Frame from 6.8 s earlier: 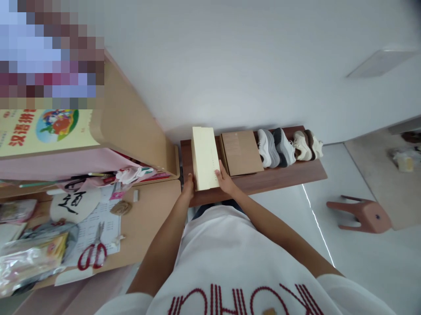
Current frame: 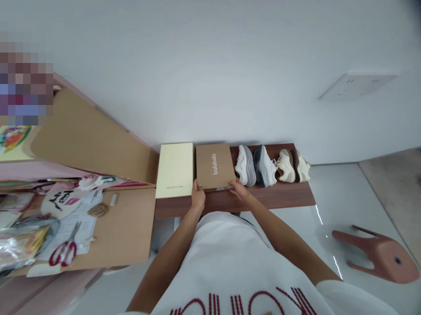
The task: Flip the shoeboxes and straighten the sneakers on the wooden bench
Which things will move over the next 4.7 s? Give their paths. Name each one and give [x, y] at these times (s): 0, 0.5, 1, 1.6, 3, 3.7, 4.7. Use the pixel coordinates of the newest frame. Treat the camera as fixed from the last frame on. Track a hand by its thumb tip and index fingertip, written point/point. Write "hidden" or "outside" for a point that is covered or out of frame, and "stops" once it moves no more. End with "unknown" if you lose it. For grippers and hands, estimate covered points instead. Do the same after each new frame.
small cream sneaker: [285, 166] [285, 166] [285, 166] [285, 166] [285, 166] [283, 164] [280, 156]
small cream sneaker: [301, 165] [301, 165] [301, 165] [301, 165] [301, 165] [299, 165] [294, 155]
left hand: [203, 185]/[198, 178] [204, 187]/[197, 178] [248, 184]/[241, 175] [246, 184]/[243, 178] [253, 182]/[251, 176] [284, 180]/[281, 177] [288, 170]/[287, 168]
right hand: [230, 183]/[229, 174] [228, 185]/[226, 175] [273, 179]/[272, 175] [269, 181]/[268, 179] [265, 179]/[263, 176] [301, 182]/[300, 176] [297, 171]/[294, 167]

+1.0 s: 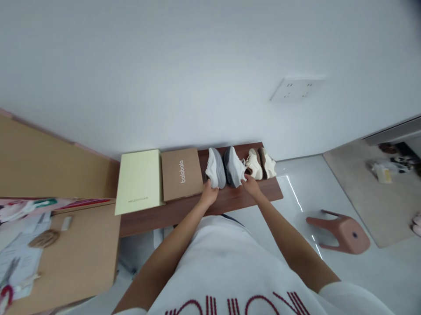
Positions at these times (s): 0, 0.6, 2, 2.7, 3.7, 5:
small cream sneaker: [254, 164] [254, 164] [254, 164] [253, 164] [249, 156] [248, 161]
small cream sneaker: [268, 163] [268, 163] [268, 163] [266, 163] [261, 154] [261, 158]
left hand: [218, 188]/[212, 179] [218, 188]/[215, 181] [223, 185]/[222, 179] [254, 179]/[252, 177] [256, 169]/[256, 167] [199, 225]/[201, 220]
right hand: [241, 180]/[242, 176] [239, 182]/[239, 179] [234, 181]/[233, 177] [269, 179]/[269, 174] [265, 169]/[262, 166] [241, 204]/[237, 200]

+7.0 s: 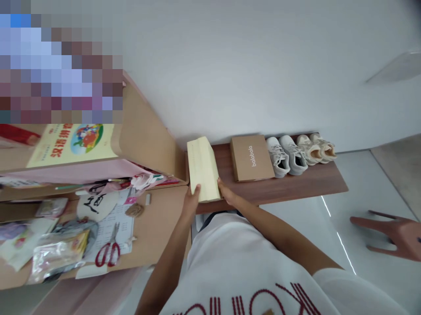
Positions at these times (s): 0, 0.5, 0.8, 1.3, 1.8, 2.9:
brown cardboard shoebox: [251, 157] [251, 157] [251, 157] [250, 157] [257, 163] [246, 156]
left hand: [198, 185]/[197, 182] [224, 192]/[212, 179] [224, 191]/[214, 180] [233, 168]/[235, 171] [255, 183]/[243, 173] [285, 173]/[279, 166]

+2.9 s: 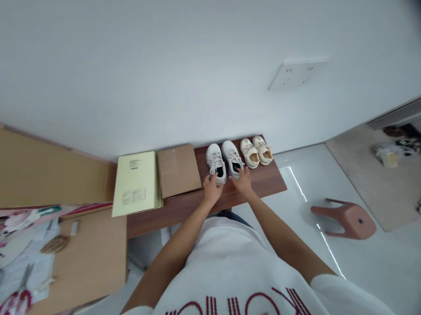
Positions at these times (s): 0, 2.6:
left hand: [220, 184]/[217, 176] [253, 185]/[252, 183]

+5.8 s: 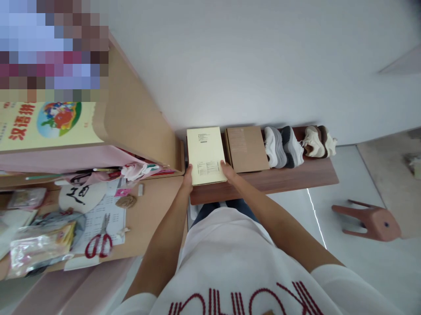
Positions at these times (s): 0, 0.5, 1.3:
left hand: [191, 164]/[199, 164] [188, 171]/[195, 172] [195, 169]/[193, 163]
right hand: [220, 159]/[216, 160] [222, 166]/[224, 158] [204, 170]/[213, 156]

